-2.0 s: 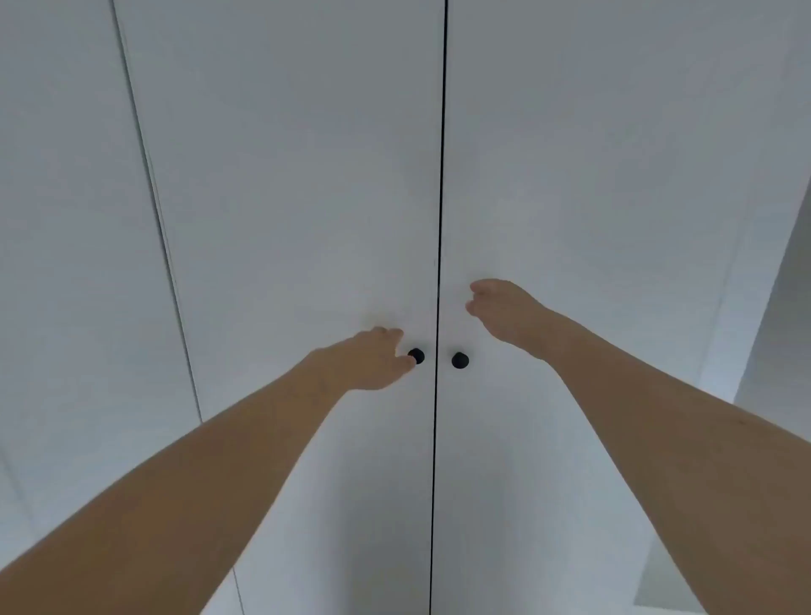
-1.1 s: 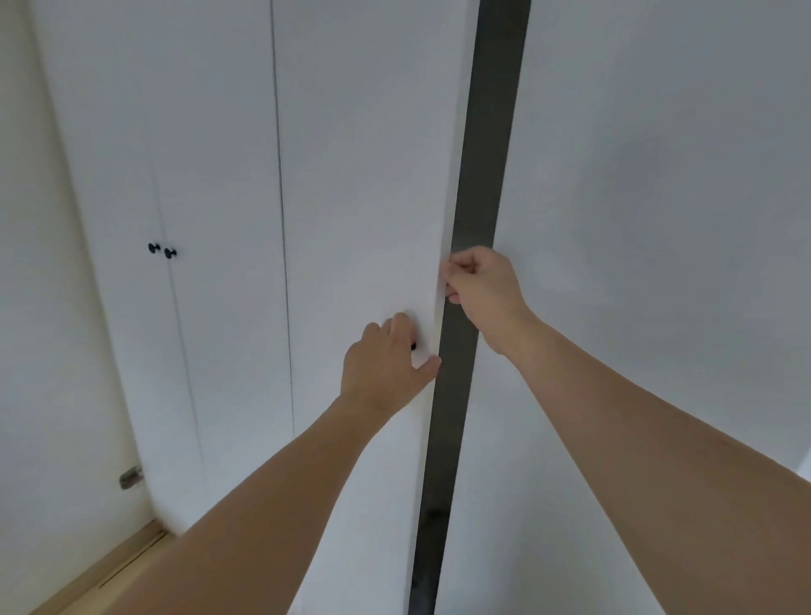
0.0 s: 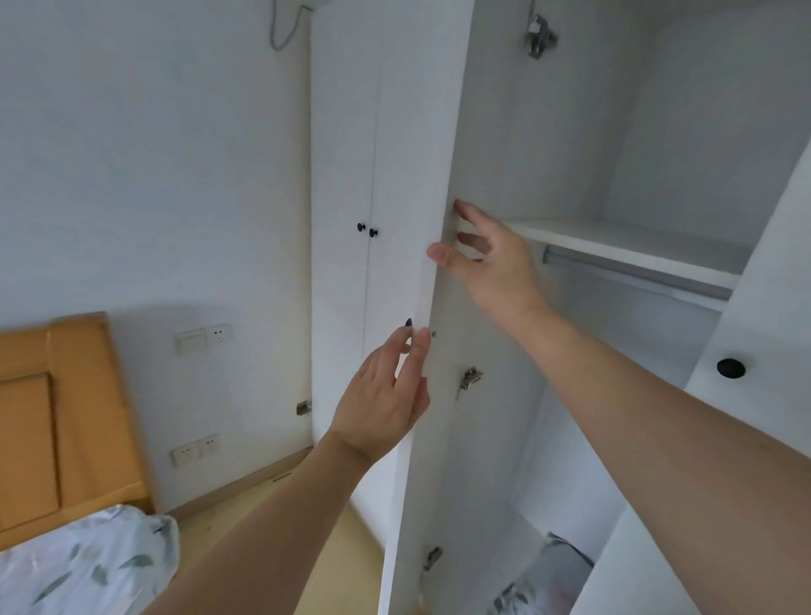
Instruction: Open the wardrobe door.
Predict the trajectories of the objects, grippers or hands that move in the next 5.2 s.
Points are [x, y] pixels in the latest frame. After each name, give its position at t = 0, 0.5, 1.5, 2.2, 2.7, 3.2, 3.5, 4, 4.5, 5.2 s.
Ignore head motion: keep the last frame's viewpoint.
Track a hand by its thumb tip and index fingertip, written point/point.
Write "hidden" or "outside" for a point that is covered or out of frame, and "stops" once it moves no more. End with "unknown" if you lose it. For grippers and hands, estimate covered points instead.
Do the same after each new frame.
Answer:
white wardrobe door with black knob: [437, 292] [406, 266] [463, 281] stops
white wardrobe door with black knob: [748, 380] [748, 380] [748, 380] outside outside outside outside outside hidden hidden
left hand: [417, 373]/[419, 328] [311, 323]/[312, 288] [547, 327]/[537, 291] [694, 366]/[706, 341] [686, 374]/[702, 377] [721, 451]/[703, 441] [800, 555]/[789, 537] outside unknown
right hand: [428, 242]/[455, 201] [345, 224]/[350, 192] [637, 241]/[651, 199] [753, 249]/[779, 194] [759, 254]/[780, 202] outside outside outside unknown

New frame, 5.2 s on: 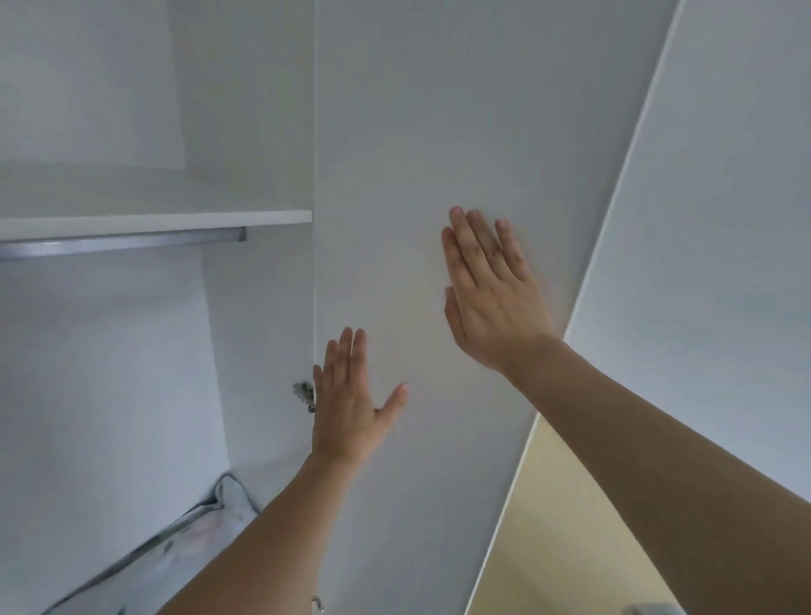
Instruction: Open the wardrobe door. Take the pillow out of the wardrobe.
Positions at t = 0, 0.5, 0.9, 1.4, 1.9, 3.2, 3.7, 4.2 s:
white wardrobe door with black knob: [450, 285] [322, 472] [322, 472] [322, 472] [322, 472] [322, 472] [322, 472] hidden
floral pillow: [171, 558] [171, 558] [171, 558] [171, 558] [164, 607] [19, 570] outside outside
left hand: [407, 383]/[358, 332] [141, 452]/[105, 419] [136, 567]/[114, 537] outside outside outside outside outside
right hand: [450, 283]/[454, 223] [170, 393]/[177, 347] [176, 533]/[177, 497] outside/[196, 612] [202, 606]/[189, 576] [142, 557]/[145, 562] outside outside

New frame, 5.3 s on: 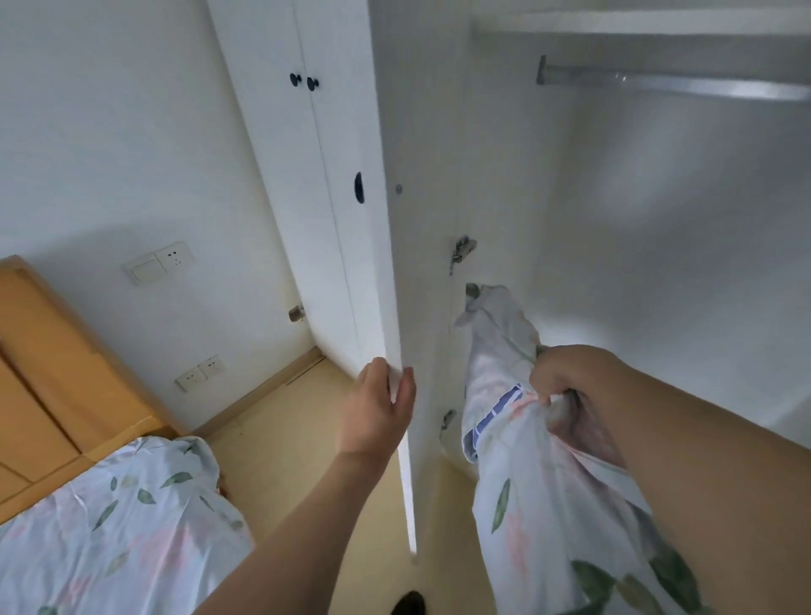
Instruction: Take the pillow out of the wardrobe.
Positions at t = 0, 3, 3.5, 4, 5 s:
white wardrobe door with black knob: [405, 266] [606, 148] stops
floral pillow: [551, 488] hidden hidden outside [569, 537]

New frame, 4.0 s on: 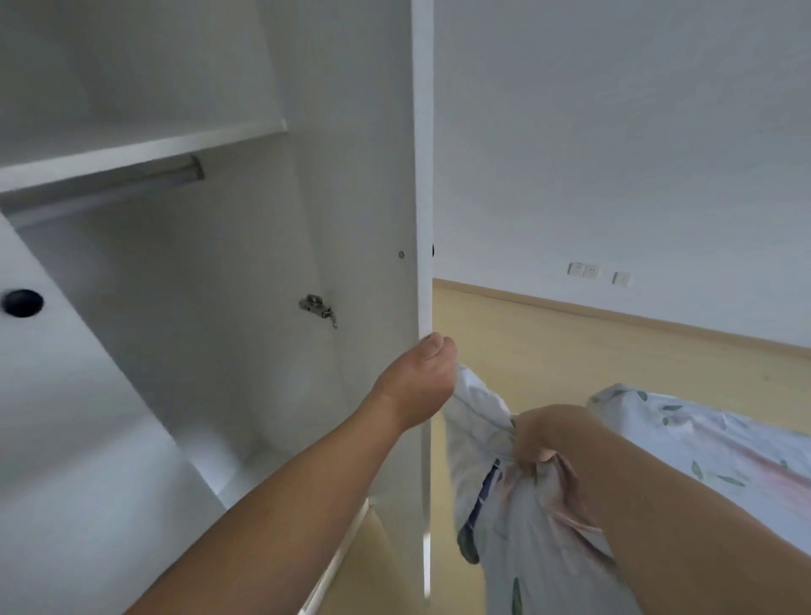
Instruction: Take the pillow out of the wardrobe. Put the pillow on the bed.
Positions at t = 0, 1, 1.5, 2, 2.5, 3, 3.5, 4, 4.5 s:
white wardrobe door with black knob: [374, 266] [186, 296] [179, 296] [184, 300] [218, 298] [218, 298] hidden hidden hidden
floral pillow: [526, 520] [379, 542] [365, 532] [374, 532] [407, 506] [358, 513] hidden hidden hidden
left hand: [429, 367]/[418, 379] [209, 400]/[223, 346] [182, 388]/[196, 338] [196, 396]/[201, 343] [325, 468]/[331, 406] [221, 578]/[216, 586] unknown
right hand: [526, 475]/[520, 438] [369, 495]/[359, 442] [356, 490]/[343, 439] [365, 490]/[360, 452] [403, 433]/[403, 434] [326, 472]/[326, 484] outside unknown

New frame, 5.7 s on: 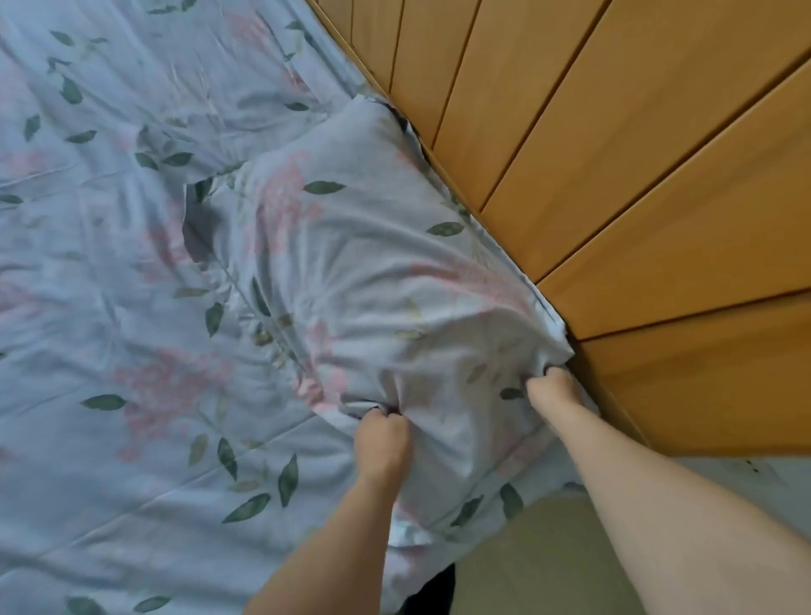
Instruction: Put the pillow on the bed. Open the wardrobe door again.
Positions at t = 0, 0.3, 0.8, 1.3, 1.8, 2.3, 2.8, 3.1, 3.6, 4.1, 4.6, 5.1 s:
floral pillow: [387, 304] [393, 323] [424, 347] hidden hidden hidden hidden hidden hidden hidden hidden hidden
left hand: [391, 424]/[396, 426] [362, 456]/[354, 454] outside unknown
right hand: [528, 383]/[537, 381] [553, 428]/[553, 428] outside unknown

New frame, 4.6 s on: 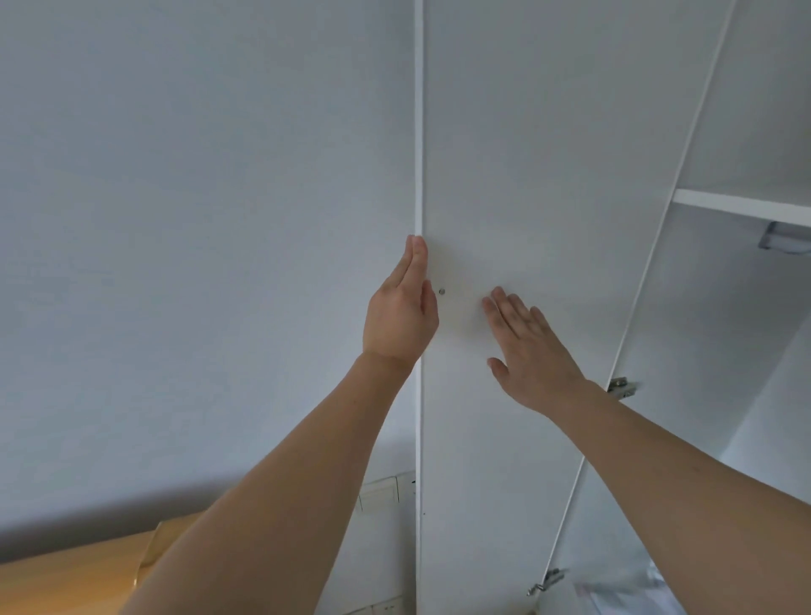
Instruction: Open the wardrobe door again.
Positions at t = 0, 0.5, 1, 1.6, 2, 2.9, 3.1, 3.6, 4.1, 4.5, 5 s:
white wardrobe door with black knob: [526, 285] [538, 274] stops
left hand: [422, 282]/[419, 237] [555, 281]/[529, 221] outside outside outside unknown
right hand: [491, 354]/[491, 295] [617, 317]/[622, 257] outside outside outside unknown

